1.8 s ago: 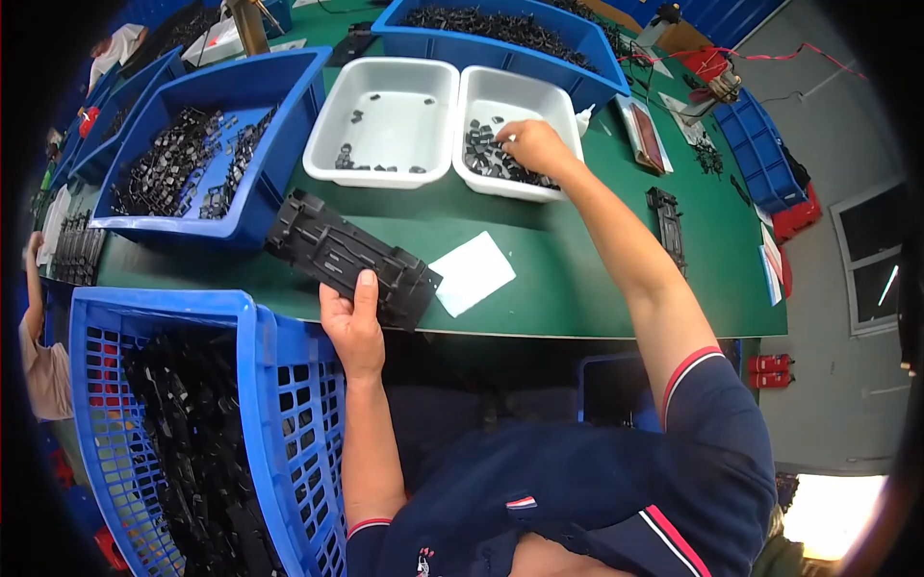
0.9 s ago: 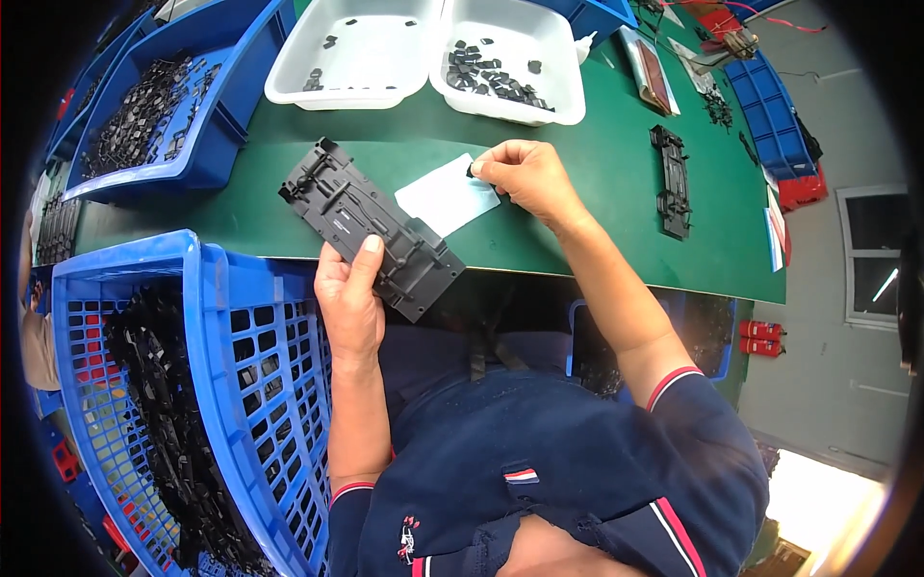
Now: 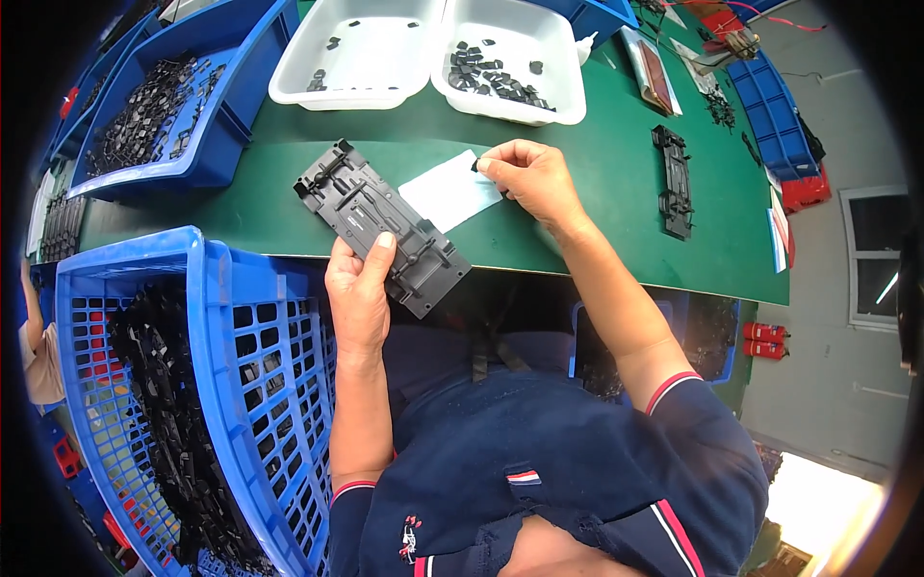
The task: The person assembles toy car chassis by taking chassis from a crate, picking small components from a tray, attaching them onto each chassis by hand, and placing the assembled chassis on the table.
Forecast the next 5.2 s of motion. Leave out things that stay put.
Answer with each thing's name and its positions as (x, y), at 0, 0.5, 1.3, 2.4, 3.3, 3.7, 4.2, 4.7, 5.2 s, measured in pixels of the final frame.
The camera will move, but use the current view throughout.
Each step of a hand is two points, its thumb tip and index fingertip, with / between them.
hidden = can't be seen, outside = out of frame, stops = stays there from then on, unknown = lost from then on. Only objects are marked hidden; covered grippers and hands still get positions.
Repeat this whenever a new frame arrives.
black toy car chassis: (381, 228) (384, 219) (378, 224) (373, 219) (358, 237) (349, 246) (358, 246) (366, 242) (369, 236)
small black plastic component: (476, 164) (496, 250) (494, 278) (486, 275) hidden hidden hidden hidden hidden
small black plastic component: hidden hidden hidden hidden hidden hidden hidden (523, 65) (493, 150)
left hand: (385, 238)/(379, 215) (391, 239)/(383, 216) (408, 263)/(391, 229) (422, 274)/(400, 239) (382, 270)/(368, 245) (374, 278)/(362, 254) (384, 277)/(373, 255) (390, 272)/(379, 250) (390, 259)/(380, 238)
right hand: (482, 167)/(483, 167) (509, 249)/(511, 248) (514, 278)/(506, 281) (511, 277)/(499, 275) (513, 149)/(515, 137) (501, 90)/(504, 82) (512, 89)/(510, 85) (527, 72)/(523, 59) (501, 151)/(491, 142)

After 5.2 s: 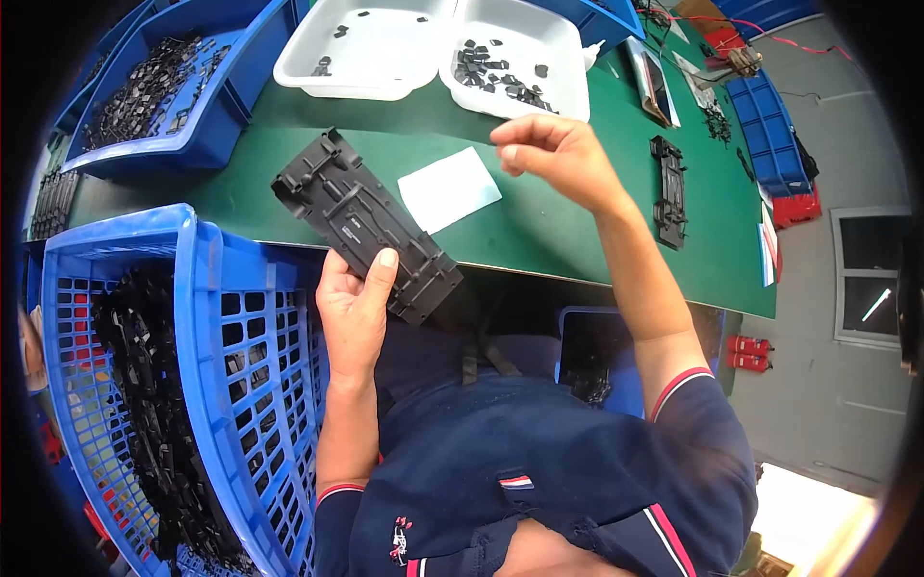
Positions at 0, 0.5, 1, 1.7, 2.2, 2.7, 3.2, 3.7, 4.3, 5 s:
black toy car chassis: (367, 226) (391, 223) (392, 222) (394, 223) (396, 223) (383, 204) (400, 192) stops
small black plastic component: (498, 149) (480, 171) (481, 162) (470, 168) (482, 162) (507, 255) (488, 283) (474, 286) stops
left hand: (388, 251)/(378, 230) (408, 243)/(402, 223) (411, 241)/(405, 220) (410, 239)/(405, 217) (412, 238)/(409, 218) (406, 231)/(402, 207) (434, 229)/(430, 202) (447, 234)/(443, 207) (456, 242)/(448, 212) (443, 242)/(437, 215)
right hand: (506, 150)/(496, 141) (491, 170)/(483, 166) (492, 166)/(485, 160) (481, 165)/(472, 161) (494, 164)/(486, 158) (515, 263)/(517, 258) (500, 293)/(499, 290) (486, 296)/(483, 291) (486, 295)/(480, 290) (483, 294)/(471, 292)

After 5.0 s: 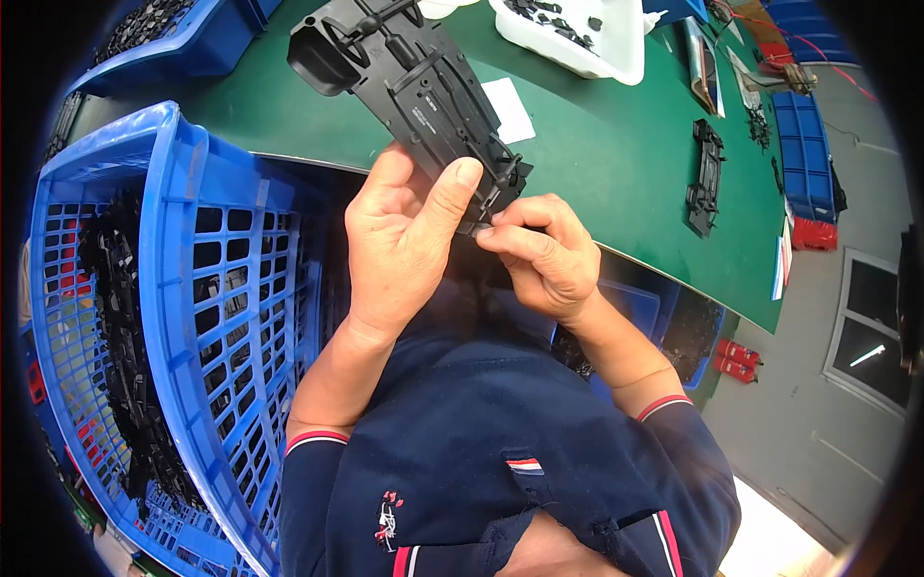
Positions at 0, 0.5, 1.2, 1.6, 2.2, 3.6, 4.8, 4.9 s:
black toy car chassis: (426, 101) (428, 106) (377, 116) (387, 133) (396, 136) (415, 153) (442, 184) (445, 183)
small black plastic component: hidden hidden hidden hidden hidden (502, 101) (513, 168) (514, 166)
left hand: (466, 167)/(463, 136) (472, 181)/(466, 147) (396, 140)/(396, 124) (394, 137)/(398, 127) (403, 143)/(409, 135) (416, 149)/(419, 137) (465, 234)/(461, 197) (468, 239)/(463, 197)
right hand: (499, 239)/(488, 233) (487, 245)/(486, 239) (516, 114)/(516, 96) outside outside (513, 98)/(514, 96) (527, 174)/(533, 170) (529, 173)/(535, 171)

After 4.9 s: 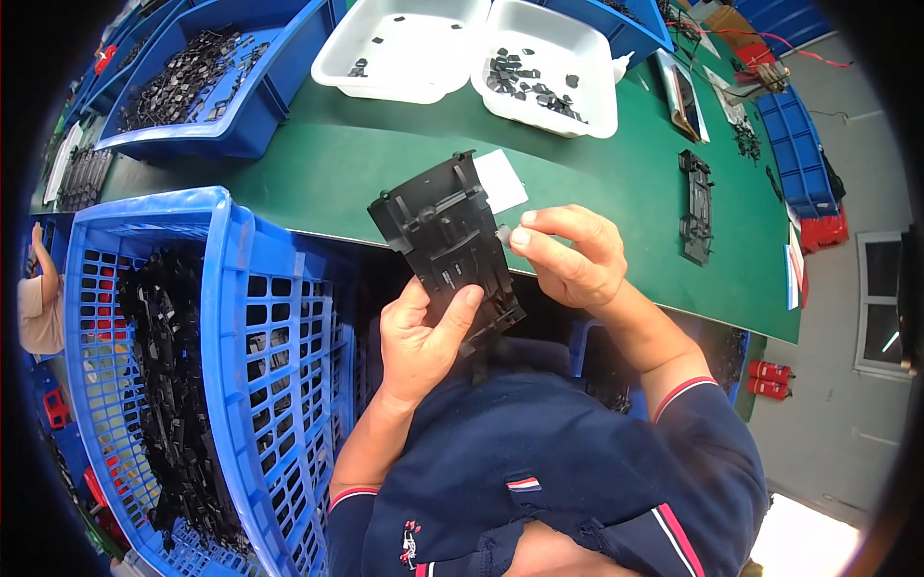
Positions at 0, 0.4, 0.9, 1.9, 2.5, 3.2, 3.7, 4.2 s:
black toy car chassis: (452, 252) (458, 253) (461, 255) (462, 259) (463, 259) (457, 265) (421, 263) (382, 273)
left hand: (474, 297)/(468, 263) (482, 301)/(475, 267) (486, 305)/(478, 272) (489, 302)/(480, 277) (488, 303)/(480, 279) (480, 311)/(475, 288) (443, 293)/(439, 275) (404, 301)/(402, 288)
right hand: (519, 237)/(518, 236) (517, 234)/(512, 225) (524, 232)/(514, 222) (513, 221)/(513, 218) (517, 232)/(517, 226) (507, 244)/(502, 237) (482, 108)/(481, 99) (399, 43)/(386, 38)

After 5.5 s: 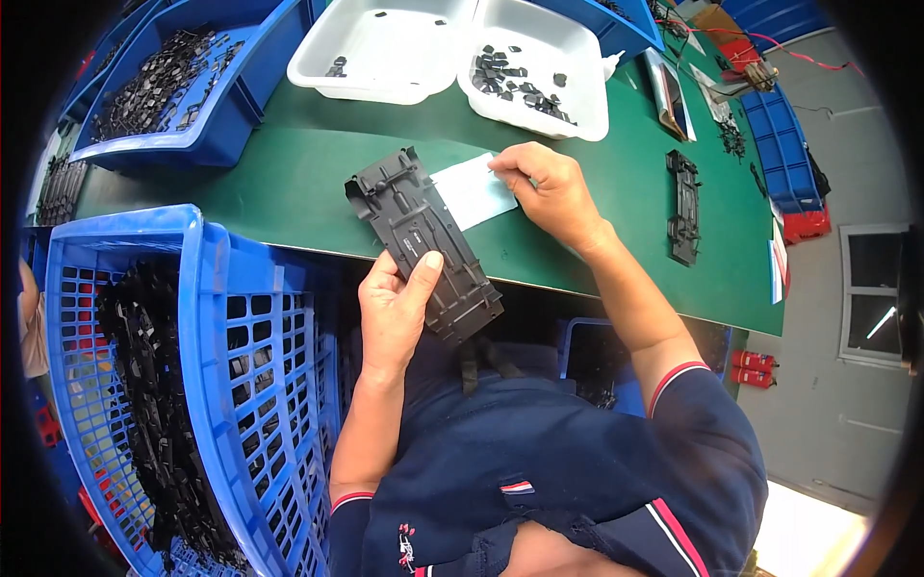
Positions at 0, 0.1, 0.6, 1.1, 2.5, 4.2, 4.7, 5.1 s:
black toy car chassis: (423, 245) (423, 245) (422, 246) (421, 246) (406, 236) (416, 237) (415, 244) (434, 246)
small black plastic component: (494, 170) (490, 172) (501, 163) (512, 153) hidden (405, 292) (423, 295) (423, 310)
right hand: (504, 173)/(498, 162) (502, 175)/(495, 167) (496, 178)/(494, 175) (519, 153)/(513, 141) unknown

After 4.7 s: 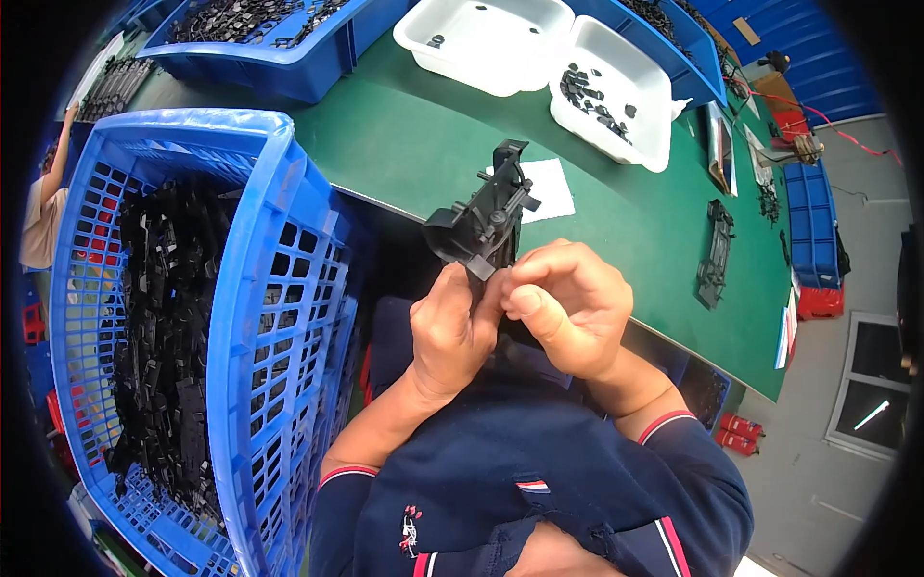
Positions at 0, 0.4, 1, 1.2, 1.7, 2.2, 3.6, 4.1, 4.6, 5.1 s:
black toy car chassis: (484, 219) (499, 226) (492, 223) (491, 240) (629, 241) (689, 253) (707, 271) (714, 277) hidden hidden
left hand: (492, 280)/(489, 267) (496, 289)/(502, 285) (501, 293)/(500, 287) (517, 285)/(514, 257) (621, 312)/(629, 274) (563, 325)/(553, 267) (227, 304)/(227, 302) (229, 302)/(225, 296) (129, 351)/(135, 365) (149, 450)/(120, 364)
right hand: (513, 293)/(525, 270) (509, 274)/(500, 292) (503, 269)/(489, 279) (565, 254)/(558, 244) (617, 279)/(635, 240) (687, 248)/(713, 247) (713, 231)/(715, 224) (723, 214)/(728, 206) (614, 118)/(615, 104) (617, 107)/(621, 106)

